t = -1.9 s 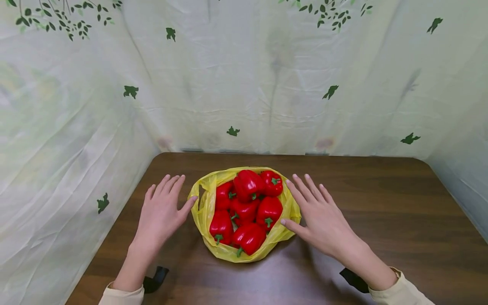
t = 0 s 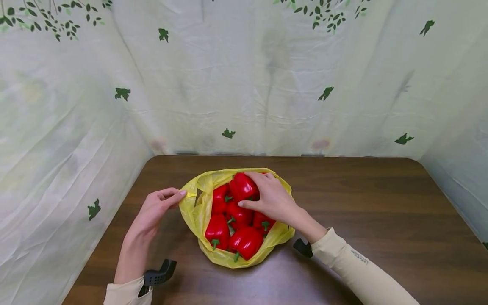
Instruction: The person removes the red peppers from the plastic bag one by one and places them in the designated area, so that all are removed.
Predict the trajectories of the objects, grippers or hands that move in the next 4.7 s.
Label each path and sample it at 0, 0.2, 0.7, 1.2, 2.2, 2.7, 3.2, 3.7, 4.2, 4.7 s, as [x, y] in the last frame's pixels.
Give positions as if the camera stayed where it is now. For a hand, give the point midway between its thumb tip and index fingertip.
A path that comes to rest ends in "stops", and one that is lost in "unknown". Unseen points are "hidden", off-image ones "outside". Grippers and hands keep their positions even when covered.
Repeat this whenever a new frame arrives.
red bell pepper: [242, 187] [242, 187] [245, 187] [258, 187] [288, 185] [300, 182] [306, 181] stops
right hand: [235, 188] [233, 189] [235, 191] [249, 190] [282, 188] [296, 182] [302, 181] [302, 180] stops

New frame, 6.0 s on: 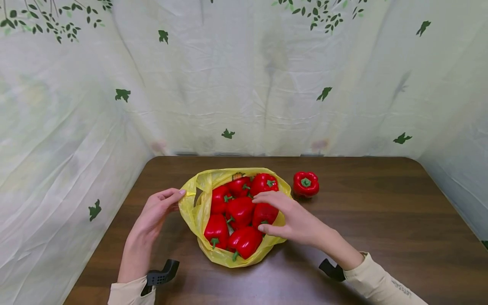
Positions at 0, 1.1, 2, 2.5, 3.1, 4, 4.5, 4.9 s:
red bell pepper: [245, 241] [245, 243] [245, 242] [244, 241] [246, 236] [249, 219] [251, 216] [259, 209]
right hand: [249, 216] [232, 247] [234, 246] [233, 243] [235, 238] [243, 218] [247, 213] [255, 205]

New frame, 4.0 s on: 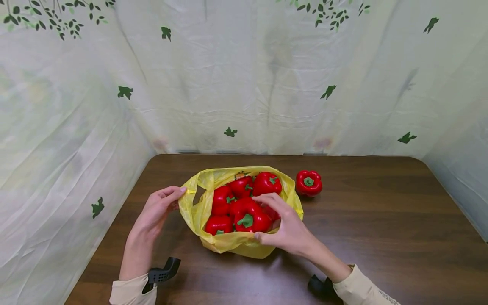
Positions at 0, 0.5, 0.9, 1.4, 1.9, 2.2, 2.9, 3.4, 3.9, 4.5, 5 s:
red bell pepper: [252, 218] [254, 215] [262, 208] [282, 196] [303, 186] [316, 182] [340, 180] [339, 183] [336, 184] stops
right hand: [246, 217] [250, 212] [258, 204] [279, 196] [299, 189] [314, 184] [337, 180] [335, 181] [332, 181] [328, 181] [297, 194]

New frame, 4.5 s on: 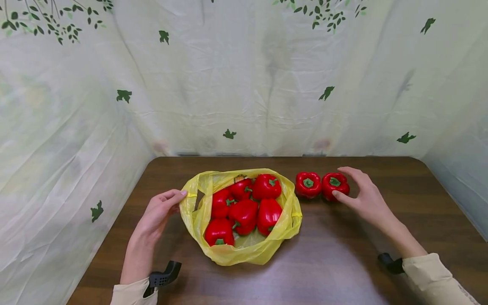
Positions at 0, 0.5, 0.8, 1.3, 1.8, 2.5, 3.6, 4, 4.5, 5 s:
red bell pepper: [219, 233] [219, 233] [219, 233] [219, 233] [219, 233] [217, 233] [219, 227] [222, 214] [240, 195] [270, 187]
right hand: [327, 182] [296, 196] [273, 208] [242, 222] [220, 231] [210, 235] [215, 227] [221, 211] [238, 193] [269, 188]

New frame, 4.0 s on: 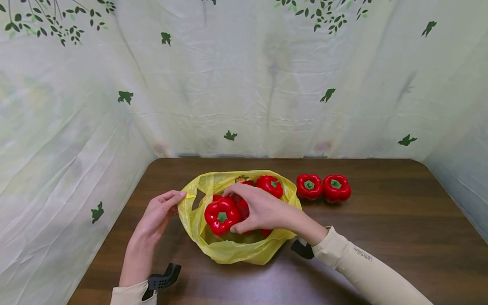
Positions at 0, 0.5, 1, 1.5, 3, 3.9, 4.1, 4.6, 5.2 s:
red bell pepper: [223, 216] [241, 197] [271, 189] [304, 188] [367, 192] stops
right hand: [221, 213] [239, 195] [270, 189] [303, 189] [365, 191] [368, 187] stops

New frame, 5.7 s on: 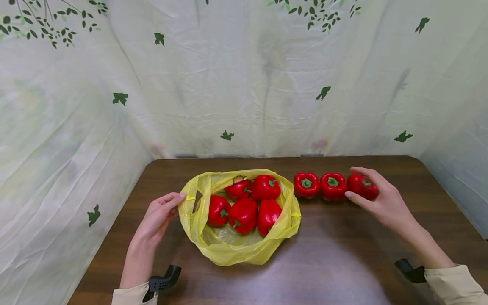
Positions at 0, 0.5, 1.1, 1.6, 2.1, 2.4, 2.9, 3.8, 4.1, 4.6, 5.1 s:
red bell pepper: [269, 217] [269, 217] [269, 217] [269, 217] [267, 219] [267, 220] [267, 215] [302, 198] [319, 191] [348, 185] [378, 176]
right hand: [341, 182] [307, 193] [266, 210] [259, 212] [259, 215] [258, 216] [258, 210] [295, 193] [314, 186] [344, 179] [377, 168]

